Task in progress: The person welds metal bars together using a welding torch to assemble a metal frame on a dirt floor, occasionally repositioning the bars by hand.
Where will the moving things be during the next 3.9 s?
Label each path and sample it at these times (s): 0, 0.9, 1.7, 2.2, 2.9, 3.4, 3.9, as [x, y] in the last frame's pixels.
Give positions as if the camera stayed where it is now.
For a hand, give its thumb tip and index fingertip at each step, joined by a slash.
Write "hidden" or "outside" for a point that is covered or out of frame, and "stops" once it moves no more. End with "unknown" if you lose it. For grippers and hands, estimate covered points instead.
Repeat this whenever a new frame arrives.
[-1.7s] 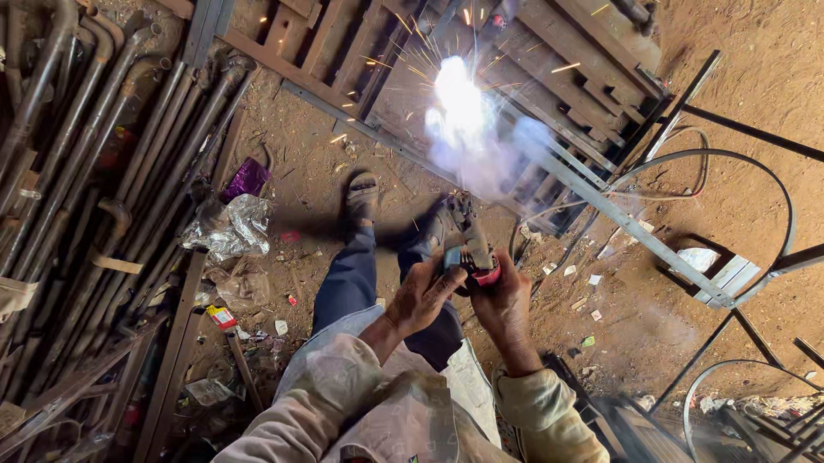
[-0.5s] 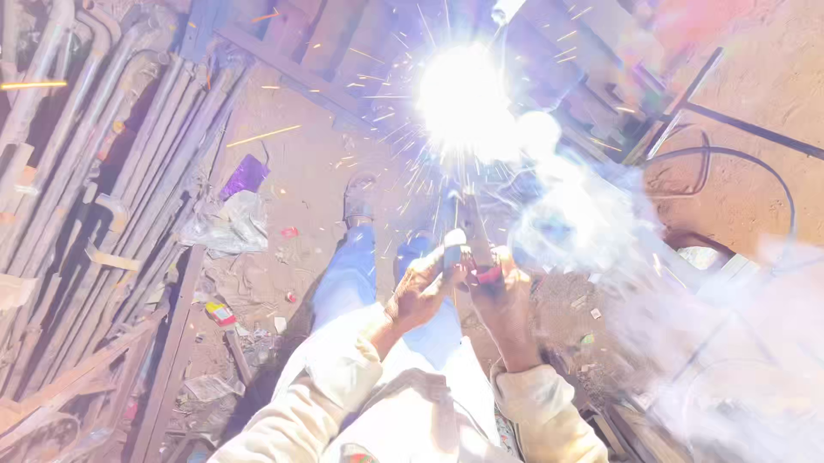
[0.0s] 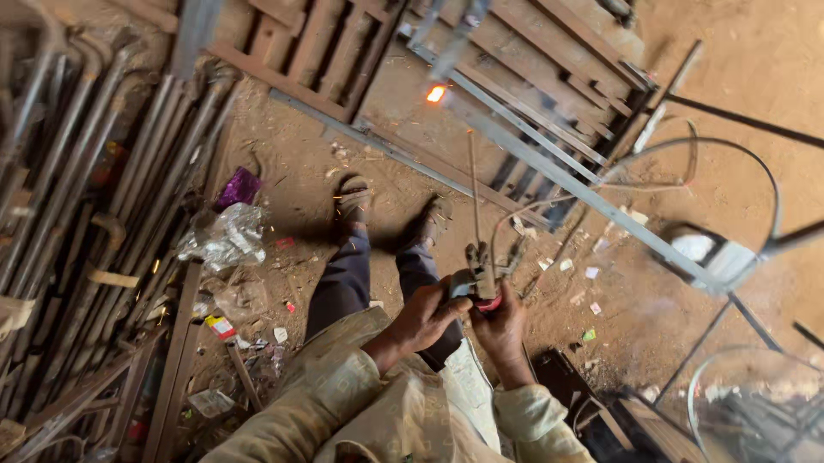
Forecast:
red-handled welding electrode holder: [485, 288] [622, 448] [520, 231] [498, 138] [464, 147] [459, 154] [471, 123]
grey welded metal frame with arched bars: [599, 206] [599, 206] [542, 165] [513, 131] [542, 156] [539, 154] [532, 141]
left hand: [469, 300]/[474, 276] [591, 377]/[586, 361] [586, 194]/[594, 176] [576, 213]/[577, 183] [579, 199]/[583, 162] [589, 200]/[599, 177] [476, 144]/[462, 137]
right hand: [465, 296]/[478, 280] [606, 456]/[623, 442] [521, 234]/[526, 228] [498, 145]/[501, 137] [454, 157]/[464, 156] [460, 159]/[468, 156] [465, 139]/[469, 124]

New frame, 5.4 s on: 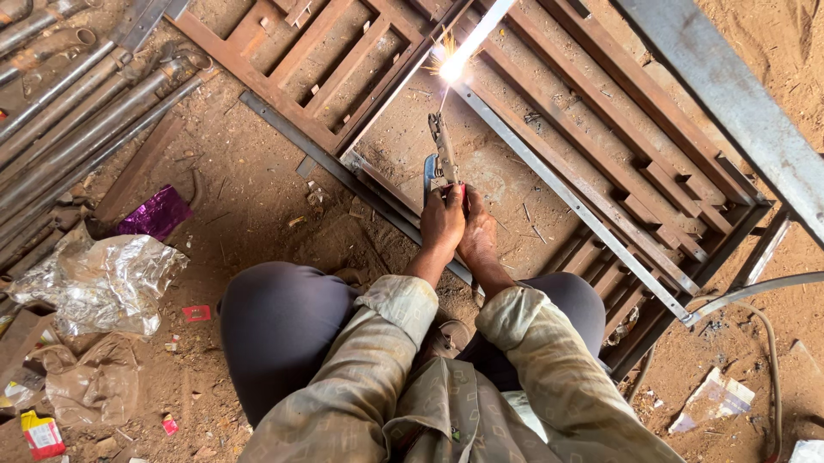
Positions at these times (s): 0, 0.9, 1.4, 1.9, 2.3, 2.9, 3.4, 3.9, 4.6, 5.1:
left hand: [457, 185]/[446, 192] [459, 186]/[450, 192] [460, 183]/[452, 196] [459, 182]/[449, 195] [457, 182]/[434, 172] [459, 181]/[427, 158] [455, 184]/[430, 169] [454, 182]/[453, 188] [452, 178]/[445, 192] [454, 180]/[446, 188]

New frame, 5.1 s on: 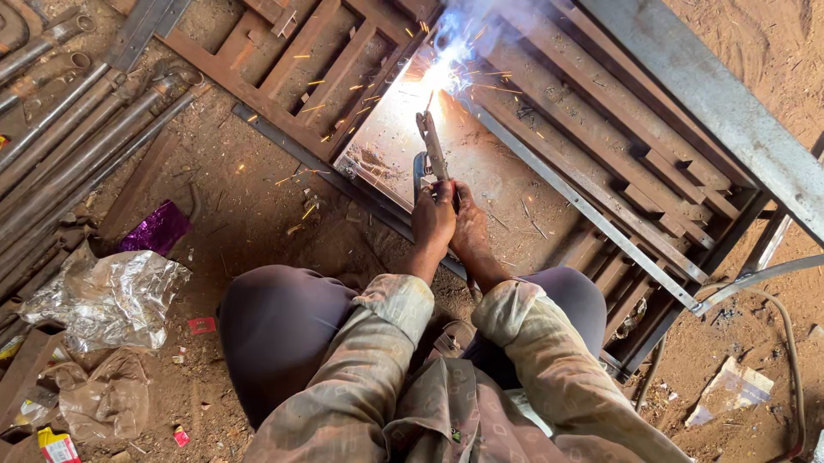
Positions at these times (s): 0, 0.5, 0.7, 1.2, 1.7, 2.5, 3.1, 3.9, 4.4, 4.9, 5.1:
red-handled welding electrode holder: [439, 168] [435, 170] [436, 170] [439, 168] [439, 167] [480, 149] [653, 370] outside outside outside outside
grey welded metal frame with arched bars: [715, 96] [715, 96] [715, 96] [715, 96] [715, 96] [715, 96] [715, 96] [723, 320] [655, 285] [607, 259] [553, 273]
left hand: [446, 179]/[440, 188] [446, 181]/[439, 185] [447, 181]/[440, 185] [446, 179]/[440, 187] [447, 178]/[437, 194] [488, 171]/[479, 156] [775, 393]/[782, 366] outside/[771, 263] unknown
right hand: [439, 200]/[450, 183] [439, 207]/[455, 182] [439, 207]/[455, 183] [440, 206]/[455, 187] [440, 204]/[454, 186] [486, 186]/[504, 168] [639, 390]/[668, 393] [501, 458]/outside outside [619, 295]/[611, 293] [612, 254]/[606, 261]

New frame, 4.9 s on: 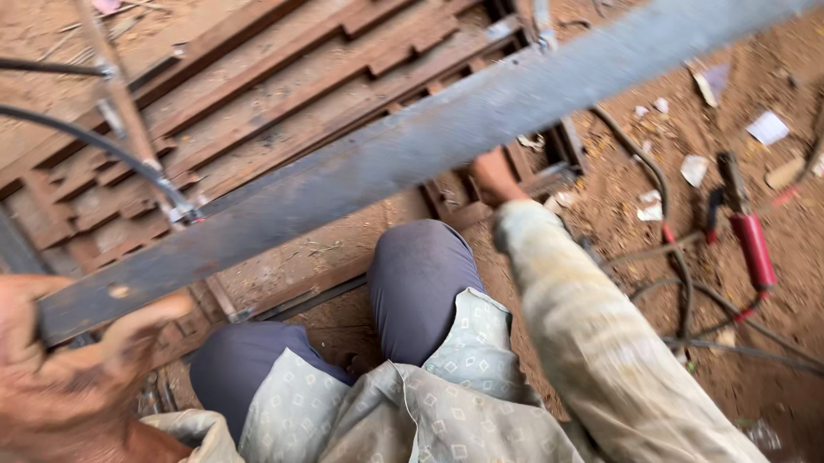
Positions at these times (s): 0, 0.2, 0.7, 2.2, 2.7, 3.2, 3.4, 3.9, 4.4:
grey welded metal frame with arched bars: [412, 148] [397, 206] [282, 235] [129, 295] outside [216, 129] [168, 232] [182, 174] [99, 91]
left hand: [137, 350]/[69, 355] [155, 344]/[90, 347] [5, 288]/[78, 333] outside outside [173, 135]/[211, 127] [269, 113]/[299, 110] [336, 110]/[355, 117] [355, 126]/[376, 110]
right hand: [455, 152]/[456, 154] [428, 123]/[434, 133] [414, 76]/[412, 85] outside unknown

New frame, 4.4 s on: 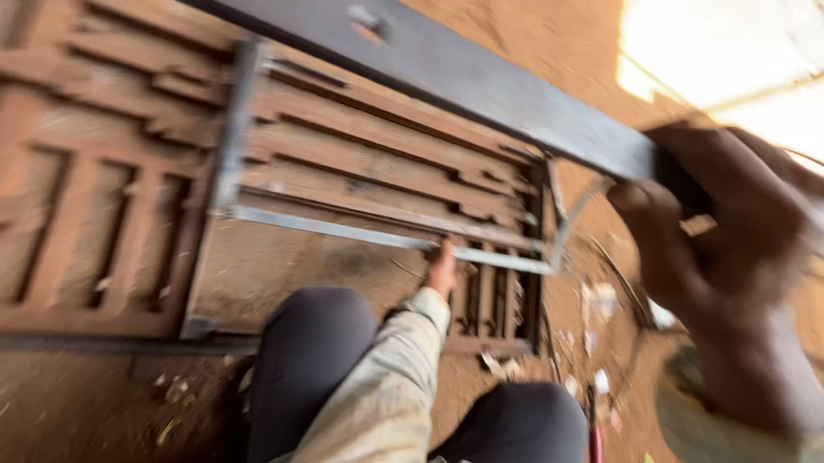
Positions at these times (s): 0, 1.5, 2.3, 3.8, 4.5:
grey welded metal frame with arched bars: [451, 116] [430, 248] [412, 199] [420, 253] [580, 283]
left hand: [446, 235]/[458, 235] [382, 238]/[371, 241] [385, 235]/[356, 236] [408, 252]/[395, 260] [681, 301]/[602, 242]
right hand: [619, 166]/[638, 144] [617, 319]/[652, 248] [612, 286]/[627, 242] [612, 300]/[644, 251] [623, 307]/[648, 268]

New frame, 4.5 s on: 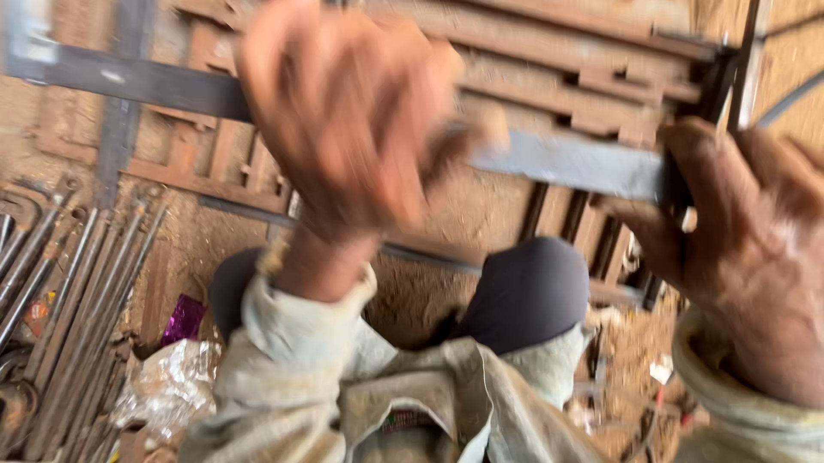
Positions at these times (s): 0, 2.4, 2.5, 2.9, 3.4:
grey welded metal frame with arched bars: [483, 148] [432, 102] [479, 114] [812, 214] [780, 158]
left hand: [491, 142]/[434, 72] [434, 98]/[396, 74] [523, 224]/[484, 165] [597, 221]/[563, 144] [641, 201]/[618, 112]
right hand: [615, 208]/[677, 156] [681, 138]/[710, 89] [674, 160]/[706, 107] [628, 311]/[655, 303] [578, 409]/[612, 438]

